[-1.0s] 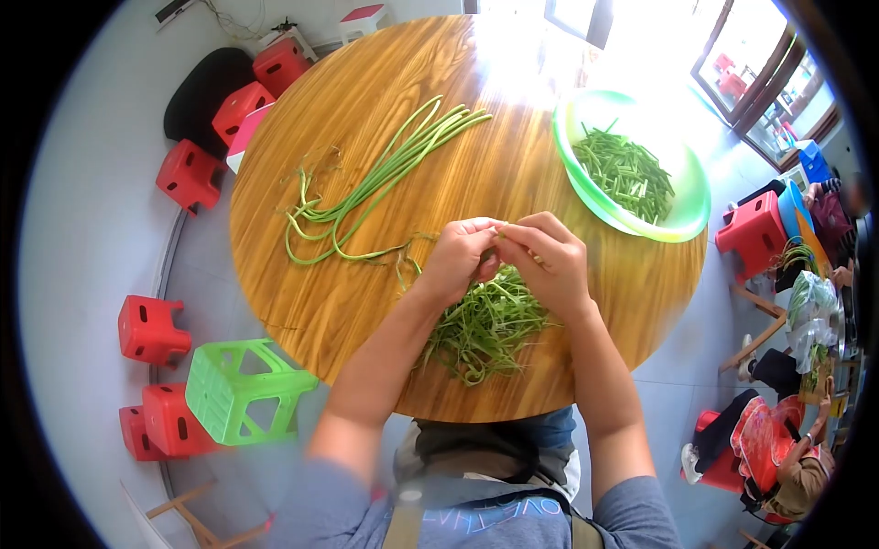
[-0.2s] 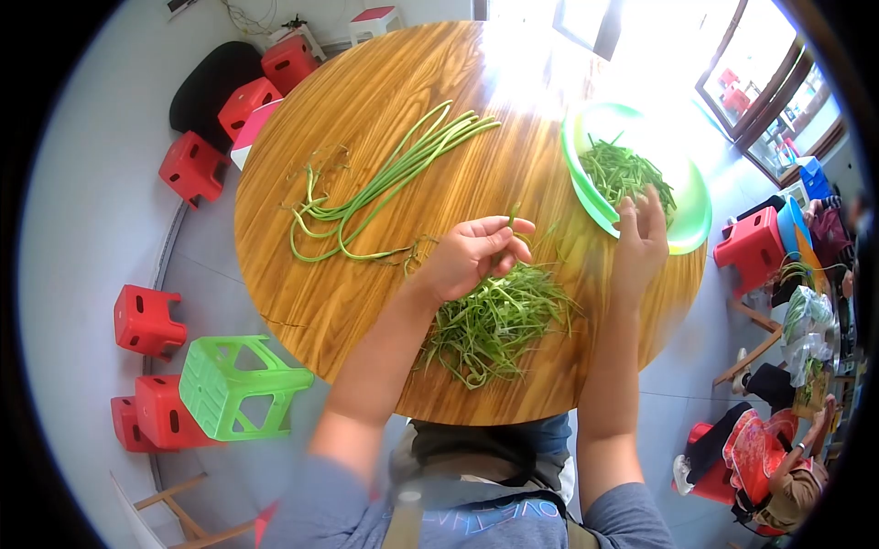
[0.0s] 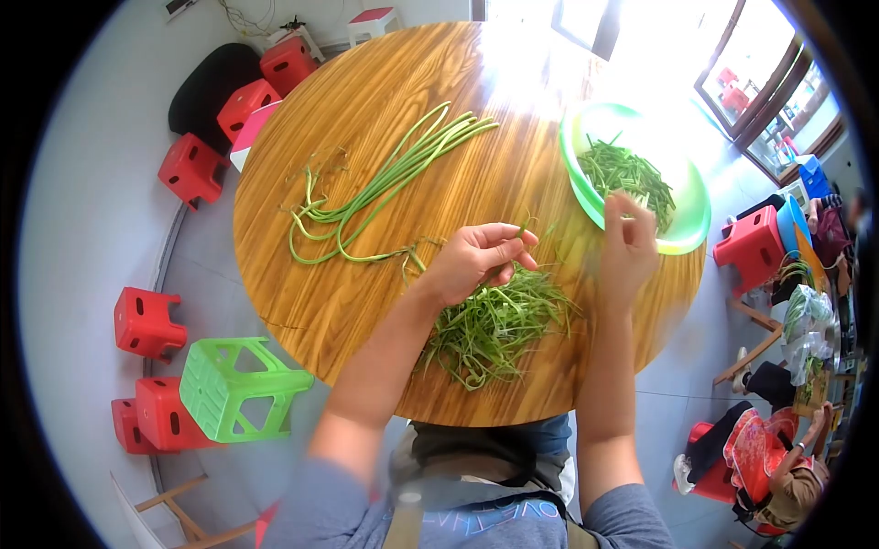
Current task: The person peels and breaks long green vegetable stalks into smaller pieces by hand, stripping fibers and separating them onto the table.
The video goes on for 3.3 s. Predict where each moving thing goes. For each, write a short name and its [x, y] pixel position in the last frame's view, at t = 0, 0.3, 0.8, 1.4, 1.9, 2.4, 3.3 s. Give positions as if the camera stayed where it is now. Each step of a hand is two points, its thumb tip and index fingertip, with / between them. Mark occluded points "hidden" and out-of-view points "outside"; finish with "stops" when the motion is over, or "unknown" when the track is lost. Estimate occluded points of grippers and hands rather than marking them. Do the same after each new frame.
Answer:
green garlic scape stalk: [521, 231] [524, 237] [515, 231] [472, 216] [504, 222] [511, 239] [519, 236]
left hand: [518, 241]/[531, 241] [522, 246]/[535, 249] [505, 225]/[521, 230] [465, 199]/[483, 190] [499, 229]/[520, 237] [506, 235]/[518, 249] [514, 240]/[516, 262]
right hand: [608, 205]/[620, 191] [541, 227]/[539, 223] [525, 248]/[526, 244] [512, 310]/[510, 303] [542, 227]/[538, 240] [558, 216]/[552, 224] [569, 214]/[558, 214]

